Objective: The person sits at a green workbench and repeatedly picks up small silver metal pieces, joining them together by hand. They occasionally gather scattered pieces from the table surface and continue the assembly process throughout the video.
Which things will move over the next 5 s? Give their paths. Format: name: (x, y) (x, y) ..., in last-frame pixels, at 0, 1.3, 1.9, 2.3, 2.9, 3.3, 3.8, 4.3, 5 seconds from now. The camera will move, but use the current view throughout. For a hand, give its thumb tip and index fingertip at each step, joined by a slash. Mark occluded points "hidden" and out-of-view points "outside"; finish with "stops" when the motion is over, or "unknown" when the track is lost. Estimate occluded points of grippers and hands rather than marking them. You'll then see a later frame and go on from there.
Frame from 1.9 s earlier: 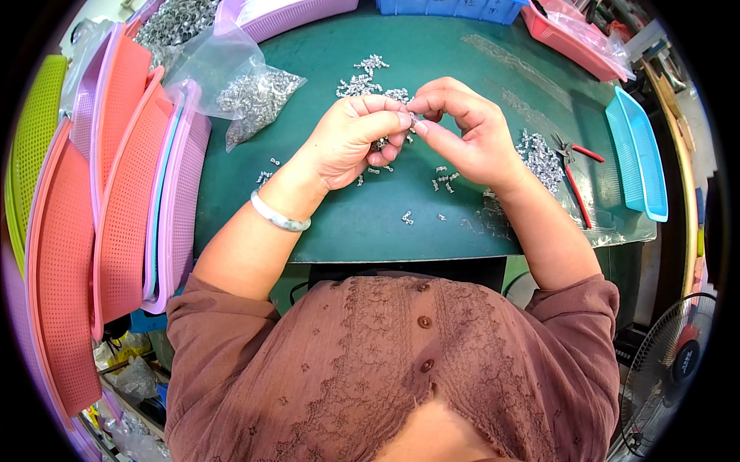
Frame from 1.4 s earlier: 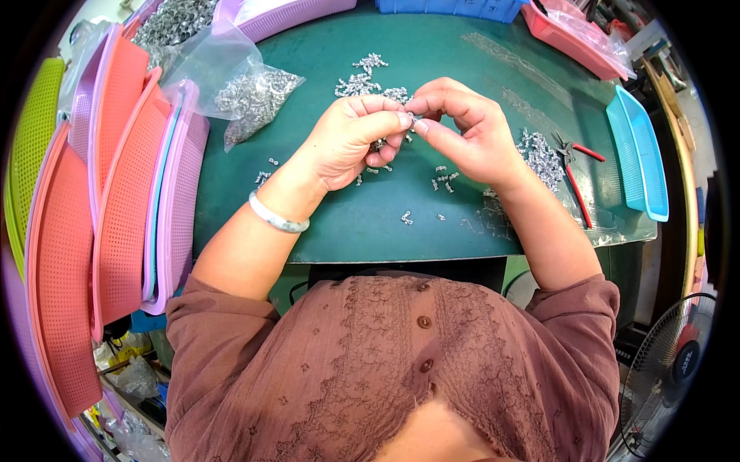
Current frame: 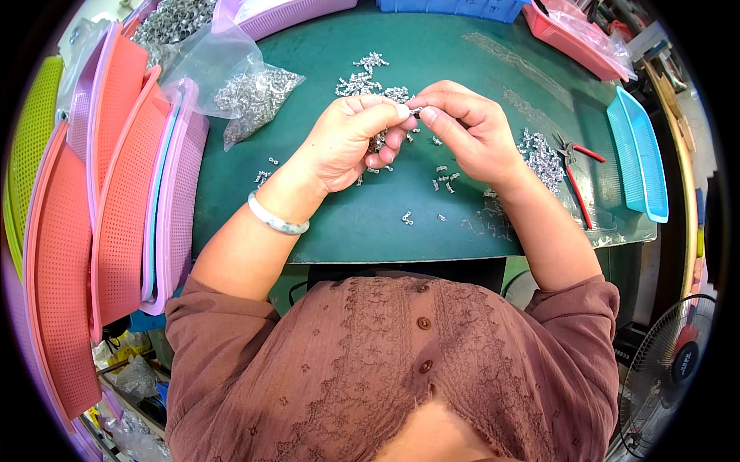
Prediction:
handful of small silver metal pieces: (377, 141) (377, 142) (376, 142) (376, 142) (376, 141) (374, 130) (372, 118) (368, 130) (378, 145)
left hand: (402, 108)/(408, 125) (403, 110)/(409, 122) (405, 111)/(406, 117) (407, 114)/(406, 116) (404, 108)/(407, 115) (403, 110)/(404, 113) (372, 92)/(390, 92) (385, 99)/(395, 107) (406, 117)/(407, 122)
right hand: (426, 114)/(414, 111) (424, 114)/(418, 112) (424, 116)/(416, 109) (426, 117)/(418, 110) (424, 119)/(418, 108) (425, 118)/(420, 106) (418, 137)/(420, 132) (415, 136)/(415, 131) (428, 124)/(424, 111)

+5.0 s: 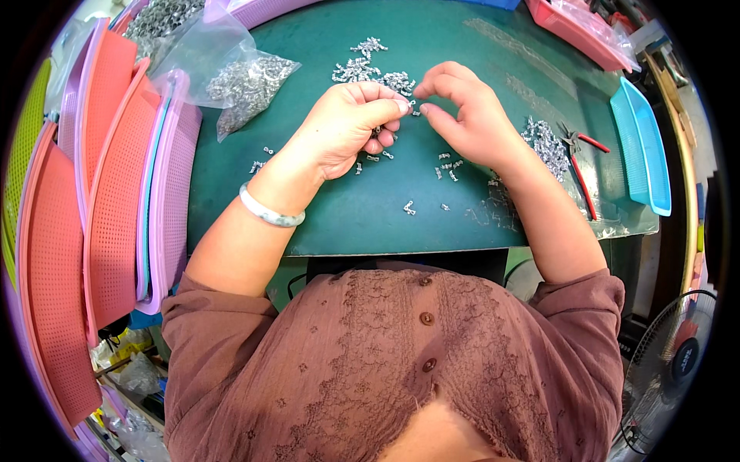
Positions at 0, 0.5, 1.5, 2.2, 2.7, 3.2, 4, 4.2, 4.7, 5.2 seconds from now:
handful of small silver metal pieces: (377, 132) (377, 131) (378, 128) (383, 129) (384, 124) (386, 130) (375, 119) (357, 104) (337, 106) (350, 145)
small silver metal clasp: hidden hidden hidden hidden hidden hidden hidden (388, 154) (388, 153) (386, 130)
left hand: (406, 103)/(407, 108) (407, 111)/(408, 109) (403, 100)/(406, 107) (407, 103)/(407, 103) (401, 102)/(410, 104) (408, 104)/(412, 106) (397, 93)/(401, 98) (375, 74)/(384, 80) (352, 76)/(362, 83) (373, 115)/(380, 128)
right hand: (429, 110)/(425, 97) (420, 116)/(419, 110) (427, 105)/(425, 86) (440, 114)/(441, 109) (432, 101)/(425, 81) (423, 108)/(415, 81) (456, 115)/(439, 114) (461, 137)/(452, 135) (401, 157)/(404, 148) (400, 135)/(400, 127)

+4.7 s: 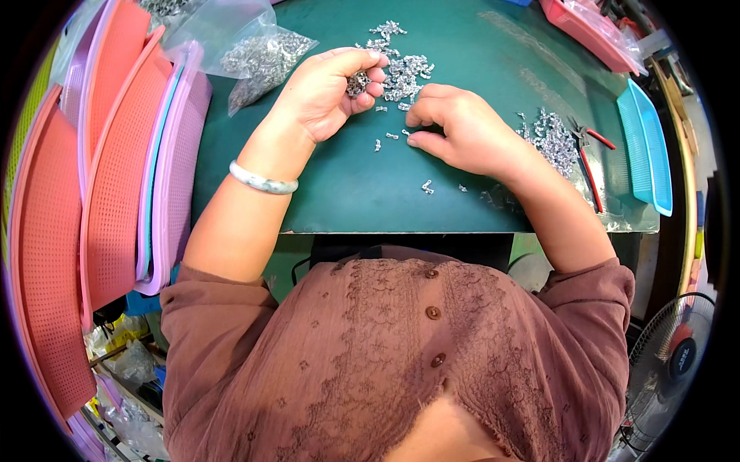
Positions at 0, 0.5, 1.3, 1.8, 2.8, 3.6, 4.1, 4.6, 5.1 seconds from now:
handful of small silver metal pieces: (357, 83) (369, 122) (374, 125) (373, 125) (373, 124) (375, 127) (372, 104) (324, 34) hidden
small silver metal clasp: (406, 133) (407, 109) (413, 105) (412, 105) (412, 102) (413, 104) hidden hidden hidden
small silver metal clasp: hidden hidden hidden hidden hidden hidden hidden (412, 123) (422, 111)
left hand: (375, 54)/(384, 62) (395, 94)/(400, 107) (404, 105)/(405, 108) (404, 109)/(405, 106) (399, 93)/(405, 109) (406, 105)/(408, 106) (384, 79)/(395, 84) (329, 0)/outside outside
right hand: (419, 137)/(422, 129) (420, 115)/(421, 107) (427, 108)/(424, 99) (428, 108)/(425, 99) (425, 109)/(427, 103) (429, 114)/(416, 105) (428, 117)/(422, 104) (427, 121)/(424, 118) (432, 108)/(427, 104)

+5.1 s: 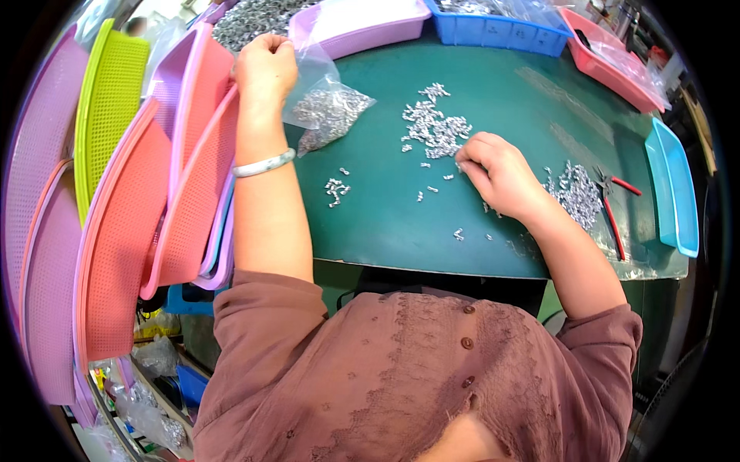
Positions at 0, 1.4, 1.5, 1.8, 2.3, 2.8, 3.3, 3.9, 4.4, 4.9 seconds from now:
small silver metal clasp: (459, 166) (459, 150) (460, 151) (459, 150) (459, 151) hidden hidden hidden hidden hidden
small silver metal clasp: hidden hidden hidden hidden hidden hidden (449, 175) (455, 158) stops
left hand: (287, 42)/(287, 44) (453, 145)/(455, 151) (453, 145)/(455, 151) (451, 146)/(456, 150) (453, 153)/(456, 151) (434, 144)/(445, 137) (436, 140)/(444, 141) (441, 145)/(445, 155) (450, 154)/(452, 159) (448, 155)/(449, 154)
right hand: (468, 164)/(464, 161) (469, 158)/(468, 148) (469, 157)/(469, 149) (470, 157)/(470, 150) (469, 163)/(468, 153) (468, 168)/(467, 163) (480, 175)/(478, 170) (465, 163)/(466, 157) stops

